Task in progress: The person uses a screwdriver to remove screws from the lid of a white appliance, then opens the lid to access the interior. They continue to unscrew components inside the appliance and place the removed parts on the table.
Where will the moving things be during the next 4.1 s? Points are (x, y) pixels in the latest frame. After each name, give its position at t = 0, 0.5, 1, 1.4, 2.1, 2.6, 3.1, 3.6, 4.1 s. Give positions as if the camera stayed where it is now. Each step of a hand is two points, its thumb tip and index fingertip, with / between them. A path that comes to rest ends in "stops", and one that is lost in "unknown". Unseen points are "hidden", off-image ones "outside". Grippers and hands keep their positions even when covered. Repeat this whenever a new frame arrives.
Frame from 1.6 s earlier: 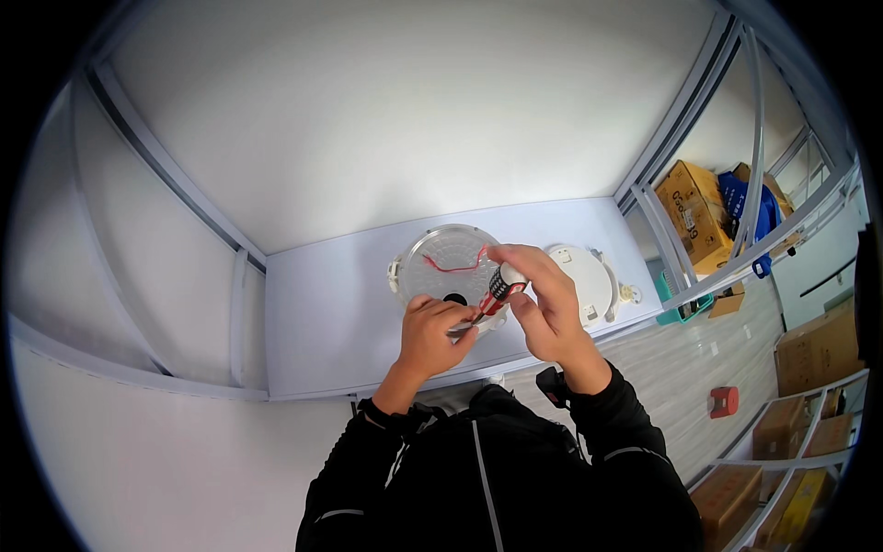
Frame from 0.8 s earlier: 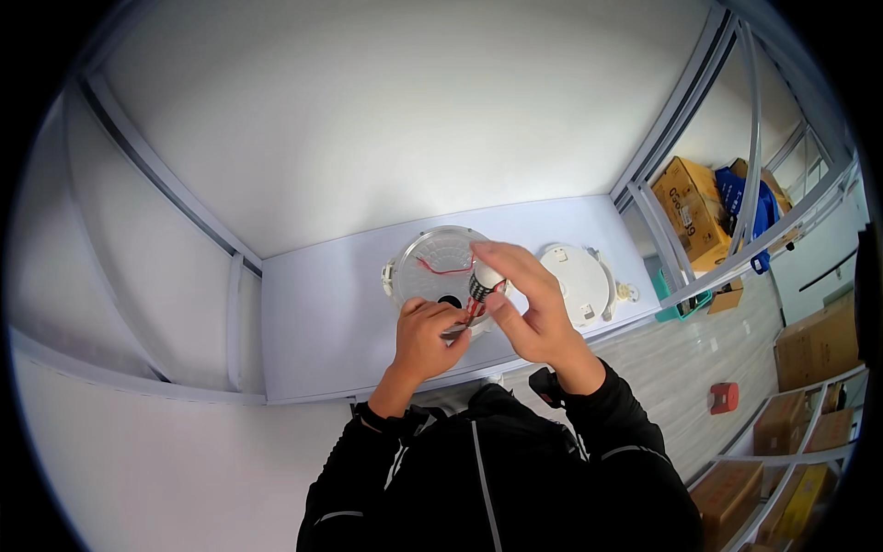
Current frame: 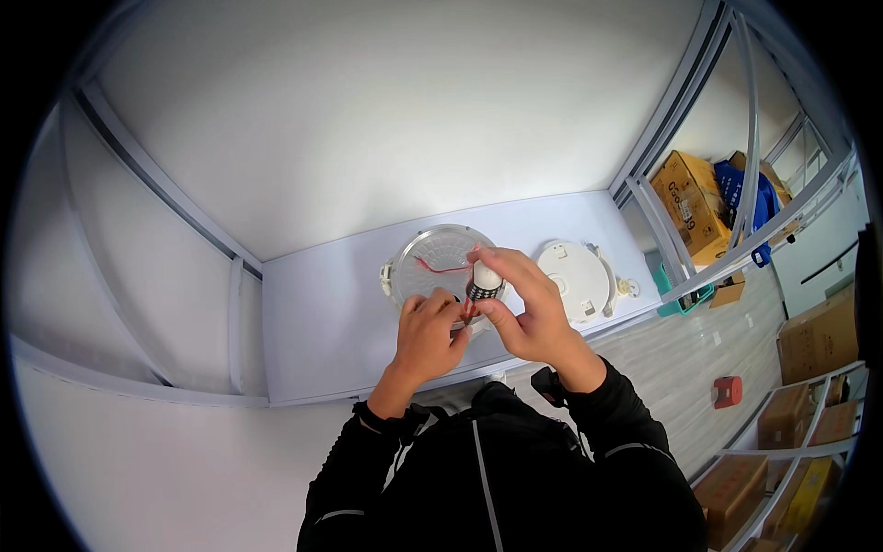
left hand: (464, 330)/(461, 318) (466, 328)/(461, 317) (469, 331)/(460, 318) (469, 328)/(463, 316) (474, 330)/(460, 320) (474, 329)/(457, 320) (477, 331)/(459, 322) stops

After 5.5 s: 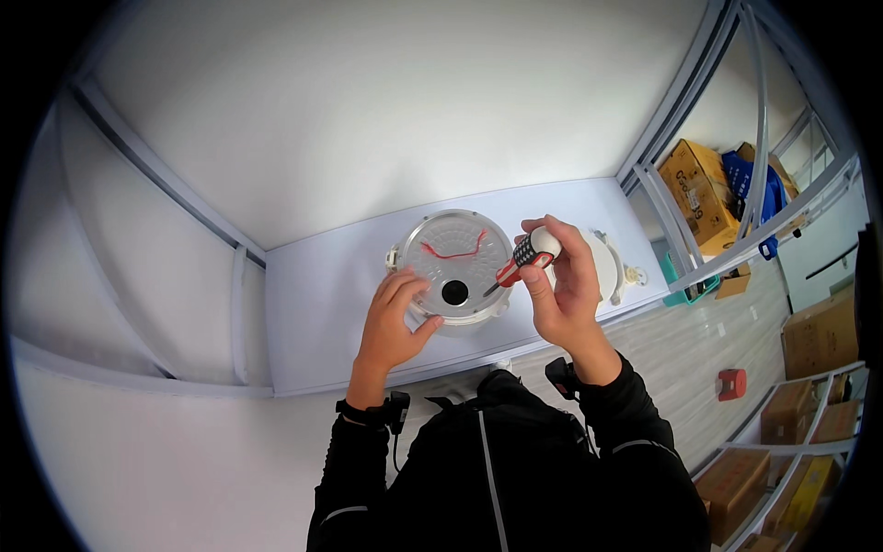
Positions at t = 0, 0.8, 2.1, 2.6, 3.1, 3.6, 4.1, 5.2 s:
red, black and white screwdriver: (524, 257) (513, 277) (502, 279) (495, 282) (492, 282) (493, 277) (489, 280) (482, 304)
left hand: (441, 320)/(427, 289) (482, 322)/(464, 316) (477, 318)/(470, 311) stops
right hand: (519, 271)/(541, 217) (504, 292)/(523, 237) (494, 294)/(502, 246) (483, 304)/(490, 257) (490, 292)/(487, 244) (486, 289)/(483, 246) (492, 290)/(480, 252) (482, 301)/(473, 273)

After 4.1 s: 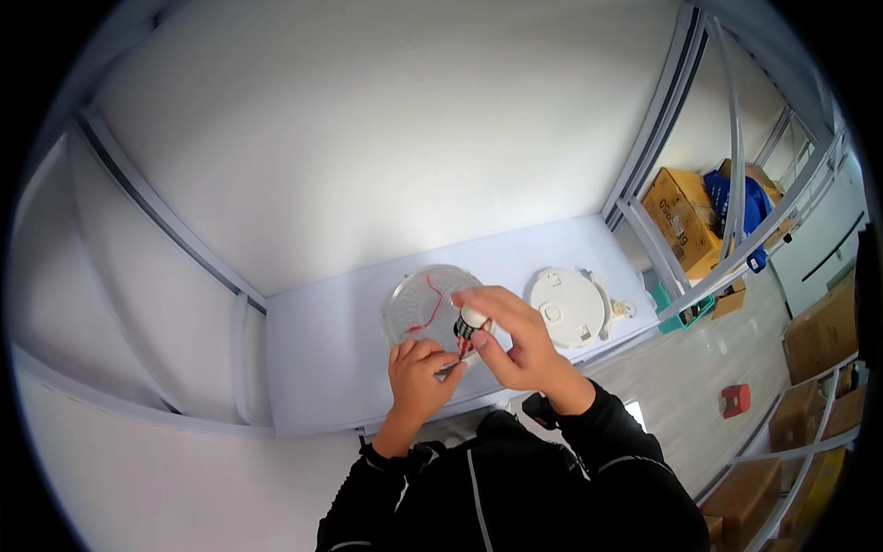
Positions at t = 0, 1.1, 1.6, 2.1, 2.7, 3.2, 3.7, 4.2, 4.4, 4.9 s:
red, black and white screwdriver: (468, 327) (463, 349) (464, 342) (465, 342) (469, 336) (458, 337) stops
right hand: (471, 336)/(458, 302) (463, 346)/(453, 321) (461, 341)/(456, 312) (466, 350)/(456, 321) (465, 339)/(456, 306) (459, 342)/(445, 308) (461, 347)/(443, 306) (458, 351)/(436, 306) (458, 345)/(433, 307) (457, 336)/(439, 300)

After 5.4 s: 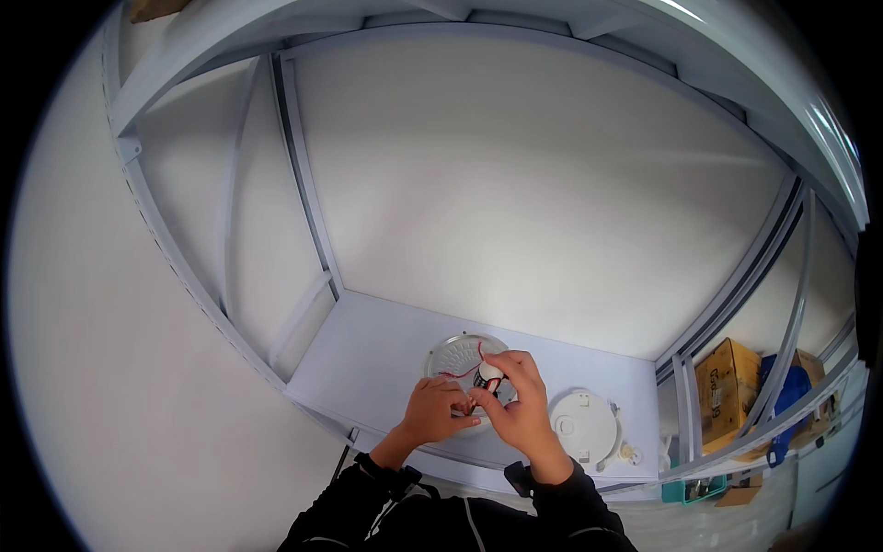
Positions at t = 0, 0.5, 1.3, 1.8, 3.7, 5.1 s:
red, black and white screwdriver: (486, 384) (483, 386) (496, 381) (531, 364) (524, 383) (524, 397)
round white appliance with metal plate and red wire: (468, 375) (468, 375) (468, 375) (468, 375) (481, 384) (487, 383)
left hand: (477, 420)/(460, 412) (478, 419)/(460, 411) (475, 414)/(458, 409) (469, 410)/(465, 407) (461, 441)/(462, 413) (490, 443)/(486, 420)
right hand: (480, 391)/(486, 355) (476, 395)/(480, 359) (494, 381)/(510, 348) (520, 367)/(549, 338) (512, 387)/(541, 357) (507, 405)/(535, 371)

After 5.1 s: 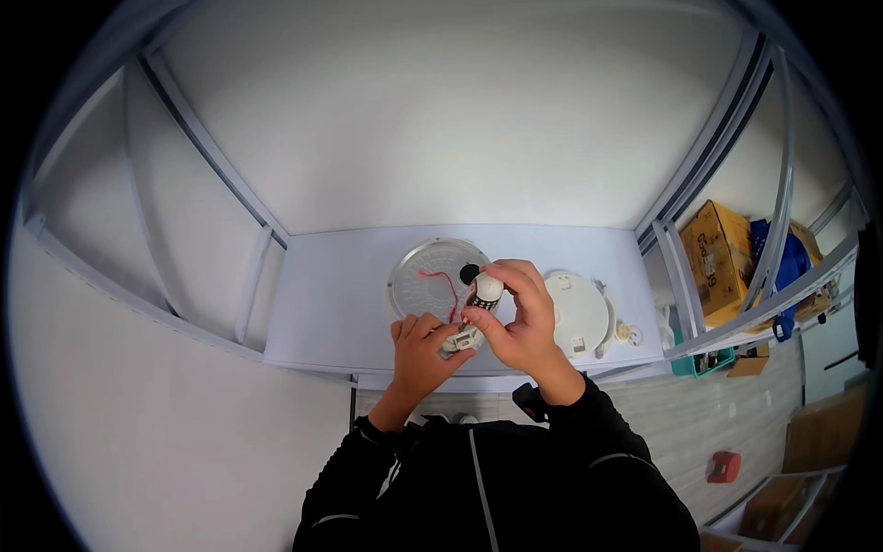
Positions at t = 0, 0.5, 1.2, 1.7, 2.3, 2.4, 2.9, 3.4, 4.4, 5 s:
red, black and white screwdriver: (481, 298) (482, 299) (464, 299) (467, 298) (467, 298) (470, 302) (474, 306) (468, 307) (467, 307) (462, 302)
left hand: (471, 352)/(459, 329) (470, 352)/(460, 329) (471, 351)/(459, 329) (471, 352)/(458, 330) (467, 353)/(453, 329) (465, 351)/(449, 326) (463, 344)/(450, 325) (460, 339)/(457, 331) stops
right hand: (466, 311)/(486, 265) (465, 311)/(487, 265) (463, 312)/(458, 268) (464, 299)/(459, 262) (470, 296)/(460, 265) (472, 296)/(460, 266) (475, 309)/(466, 275) (466, 312)/(460, 275) (470, 309)/(462, 278) (456, 306)/(454, 272)

